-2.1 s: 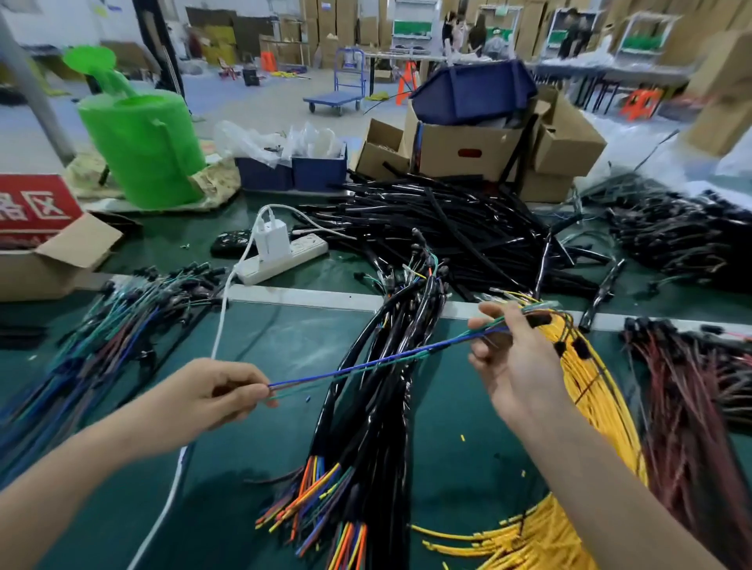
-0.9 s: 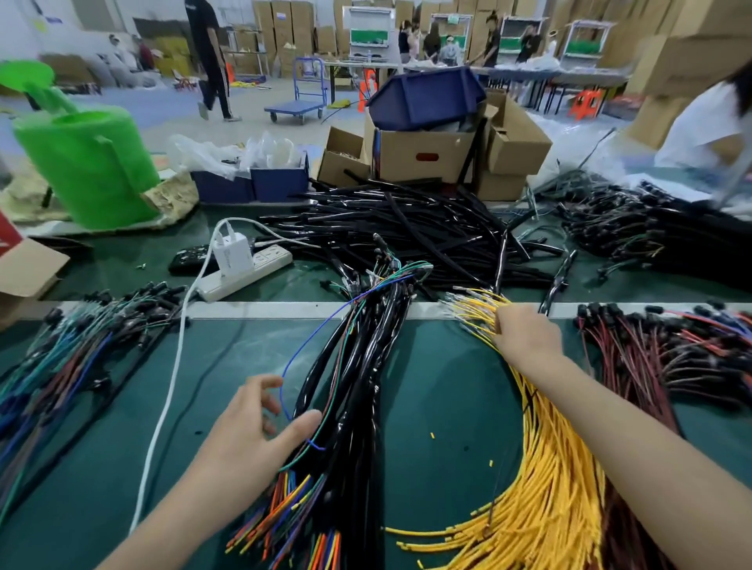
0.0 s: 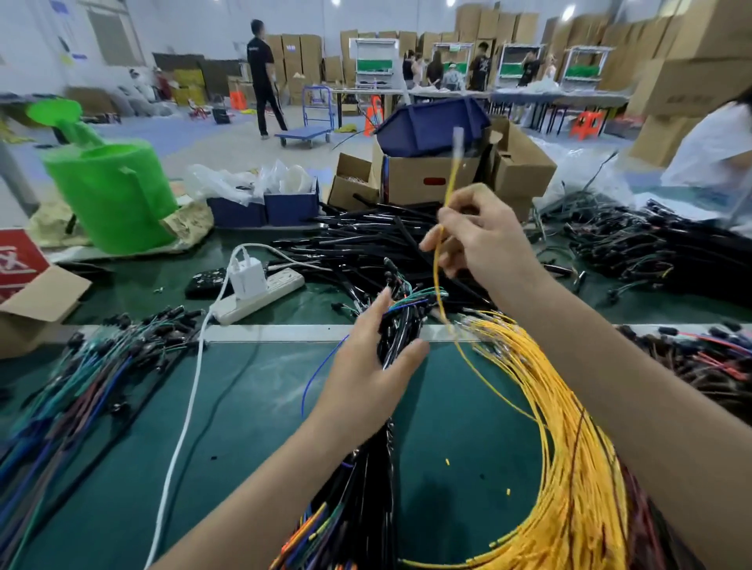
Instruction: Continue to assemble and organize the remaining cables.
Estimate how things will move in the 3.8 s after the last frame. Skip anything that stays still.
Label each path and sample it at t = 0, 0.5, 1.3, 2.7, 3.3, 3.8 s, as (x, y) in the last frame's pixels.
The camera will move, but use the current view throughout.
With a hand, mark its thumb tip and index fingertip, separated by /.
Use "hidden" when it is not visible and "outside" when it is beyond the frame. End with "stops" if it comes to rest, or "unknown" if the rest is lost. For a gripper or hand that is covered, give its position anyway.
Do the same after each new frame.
blue and green wire set: (334, 350) (334, 350) (353, 352) (385, 378) (402, 371) (392, 384)
single yellow wire: (452, 335) (421, 303) (408, 346) (408, 357) (416, 352) (403, 374)
left hand: (428, 338)/(396, 287) (362, 397)/(393, 407) (313, 400)/(326, 388) (356, 433)/(363, 441) (363, 432)/(389, 442) (328, 438)/(349, 453)
right hand: (442, 212)/(447, 214) (537, 171)/(517, 175) (377, 401)/(373, 410) (367, 396)/(353, 402) (394, 355)/(389, 357) (389, 369)/(378, 380)

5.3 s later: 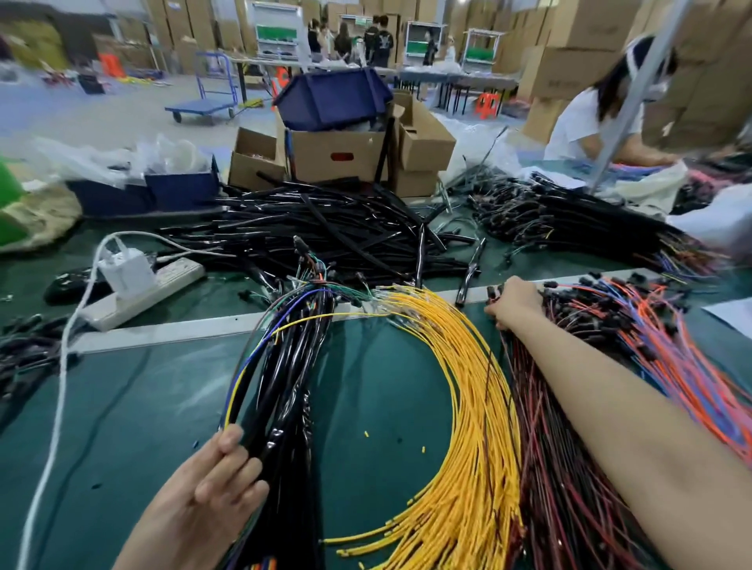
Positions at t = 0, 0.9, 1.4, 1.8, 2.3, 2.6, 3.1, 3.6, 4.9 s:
blue and green wire set: (264, 335) (262, 339) (265, 362) (262, 356) (245, 342) (276, 330) (254, 324) (248, 313) (266, 328)
single yellow wire: (268, 336) (274, 338) (272, 368) (269, 356) (255, 338) (283, 336) (265, 326) (261, 318) (278, 334)
red and black wire pair: hidden (364, 305) (274, 380) (277, 367) (241, 377) (273, 373) (249, 363) (245, 365) (295, 352)
left hand: (246, 433)/(281, 417) (245, 444)/(266, 449) (253, 447)/(287, 431) (249, 444)/(278, 435) (254, 420)/(266, 415) (305, 415)/(314, 416) (274, 393)/(284, 393) (261, 383)/(286, 382) (308, 430)/(321, 404)
right hand: (490, 309)/(501, 309) (392, 150)/(391, 151) (289, 269)/(285, 279) (301, 263)/(300, 267) (329, 534)/(327, 534) (353, 528)/(342, 523) (318, 491)/(308, 510) (277, 514)/(271, 531) (300, 443)/(284, 466)

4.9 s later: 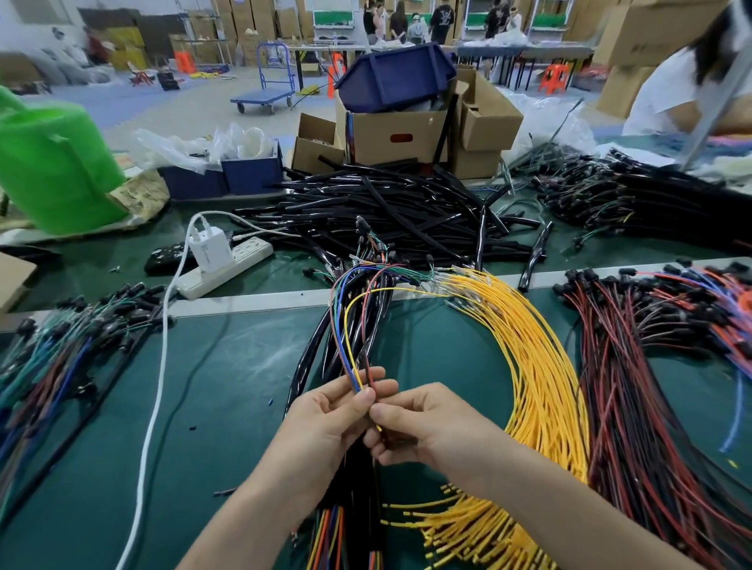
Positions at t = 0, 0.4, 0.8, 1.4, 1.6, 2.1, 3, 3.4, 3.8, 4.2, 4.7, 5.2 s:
blue and green wire set: (338, 300) (346, 294) (370, 292) (366, 295) (366, 294) (363, 300) (365, 310) (382, 317) (409, 378) (429, 349) (429, 349) (434, 343)
single yellow wire: (349, 306) (356, 297) (378, 297) (378, 305) (377, 305) (376, 307) (374, 313) (389, 319) (418, 372) (444, 358) (451, 356) (458, 352)
red and black wire pair: (364, 323) (358, 318) (387, 312) (386, 315) (388, 314) (390, 322) (396, 334) (432, 341) (433, 399) (459, 355) (461, 359) (466, 359)
orange and blue wire pair: hidden hidden hidden hidden outside outside (442, 354) (442, 341) (442, 393) (499, 392) stops
left hand: (376, 396)/(387, 375) (378, 384)/(385, 380) (428, 398)/(420, 384) (418, 410)/(421, 405) (421, 414)/(424, 409) (424, 414)/(437, 413) (433, 416)/(451, 411) (467, 441)/(483, 428) (433, 466)/(443, 483) (327, 380)/(332, 385) (316, 357)/(331, 344) (339, 356)/(353, 338)
right hand: (368, 408)/(353, 427) (386, 422)/(381, 440) (432, 433)/(422, 427) (738, 281)/(727, 280) (733, 287)/(723, 284) outside (428, 254)/(428, 261) (443, 248)/(439, 253) (373, 296)/(362, 271) (336, 399)/(322, 379) (353, 391)/(345, 372) (362, 382)/(352, 372)

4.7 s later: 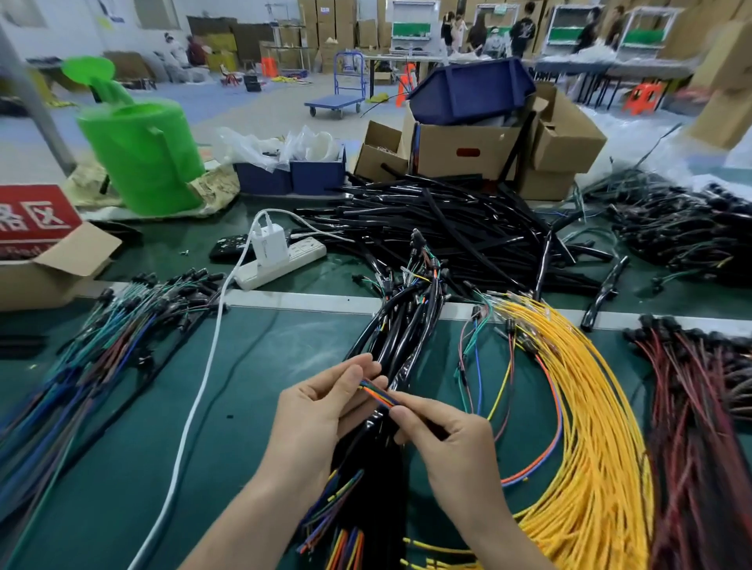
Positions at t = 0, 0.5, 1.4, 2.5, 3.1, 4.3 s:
blue and green wire set: (476, 382) (483, 377) (493, 382) (544, 400) (547, 373) (522, 368)
single yellow wire: (499, 394) (508, 391) (519, 398) (568, 424) (574, 408) (555, 405)
red and black wire pair: (510, 400) (517, 401) (531, 406) (533, 403) (585, 425) hidden
orange and blue wire pair: (550, 447) (557, 445) (568, 450) (572, 458) (588, 448) (587, 445)
black sleeve tube: hidden hidden hidden hidden (393, 330) (294, 385)
left hand: (357, 370)/(372, 358) (380, 373)/(396, 357) (395, 382)/(401, 361) (506, 272)/(521, 264) (435, 329)/(460, 308) (408, 411)/(433, 386)
right hand: (389, 411)/(383, 391) (399, 404)/(391, 394) (407, 404)/(397, 390) (451, 385)/(444, 383) (466, 372)/(463, 359) (437, 402)/(434, 397)

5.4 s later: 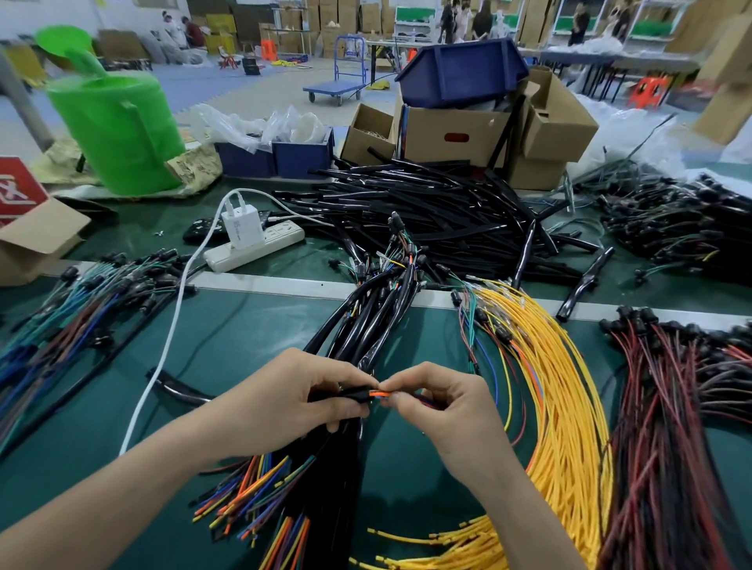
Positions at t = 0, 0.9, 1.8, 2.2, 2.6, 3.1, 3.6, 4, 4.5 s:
blue and green wire set: (486, 367) (481, 365) (424, 311) (323, 333) (338, 323) (357, 309) (359, 303) (362, 319) (366, 338)
single yellow wire: (509, 400) (500, 392) (449, 317) (449, 322) (448, 326) (404, 341) hidden hidden hidden
orange and blue wire pair: (536, 435) (534, 439) (467, 354) (329, 340) (343, 329) (360, 316) (365, 310) (362, 342) (367, 342)
black sleeve tube: (235, 405) (230, 417) (294, 368) (269, 345) (256, 352) (238, 362) (251, 328) (261, 365) (260, 363)
left hand: (362, 410)/(390, 396) (369, 421)/(375, 436) (336, 362)/(332, 398) (279, 340)/(282, 374) (313, 339)/(288, 396) (282, 332)/(280, 393) (288, 315)/(238, 360) (308, 341)/(256, 379) (307, 343)/(264, 384)
right hand: (386, 398)/(376, 395) (390, 408)/(389, 411) (306, 323)/(355, 379) (348, 302)/(379, 354) (294, 322)/(313, 346) (386, 263)/(430, 317) (356, 261)/(364, 321) (354, 288)/(412, 340) (361, 354)/(359, 339)

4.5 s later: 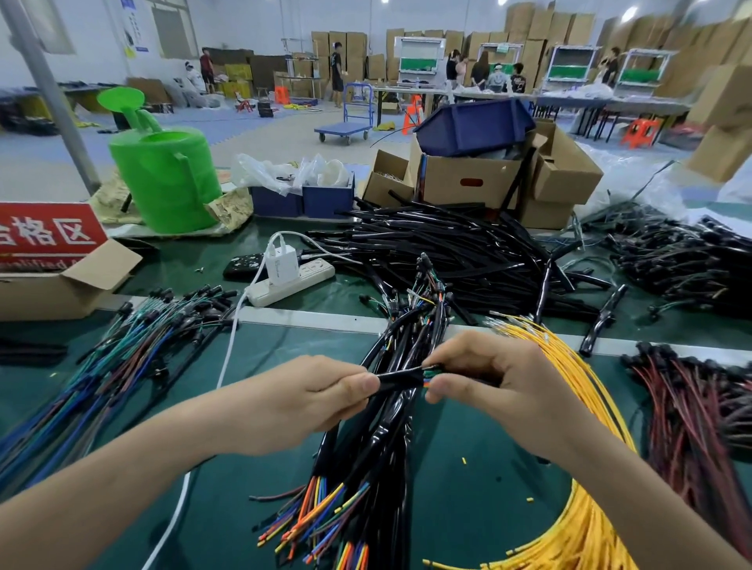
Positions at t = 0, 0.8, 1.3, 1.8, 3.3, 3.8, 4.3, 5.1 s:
blue and green wire set: (431, 373) (464, 402) (447, 410) (431, 417) (452, 420) hidden hidden (436, 347)
single yellow wire: hidden hidden hidden (433, 425) (448, 429) (475, 374) (458, 362) (436, 347)
orange and blue wire pair: (432, 376) (468, 407) (449, 415) (432, 422) (456, 427) (387, 431) (321, 434) (436, 347)
black sleeve tube: (341, 394) (305, 457) (299, 464) (280, 458) (338, 439) (430, 443) (332, 431) (436, 347)
left hand: (382, 377)/(342, 413) (424, 389)/(410, 444) (431, 410)/(425, 459) (427, 395)/(410, 451) (412, 434)/(367, 436) (442, 439)/(423, 432) (422, 427)/(408, 441) (306, 436)/(338, 405)
right hand: (427, 387)/(424, 373) (414, 413)/(413, 410) (410, 429)/(433, 419) (451, 416)/(475, 437) (457, 511)/(493, 454) (415, 529)/(415, 420) (421, 443)/(423, 386) (542, 333)/(519, 319)

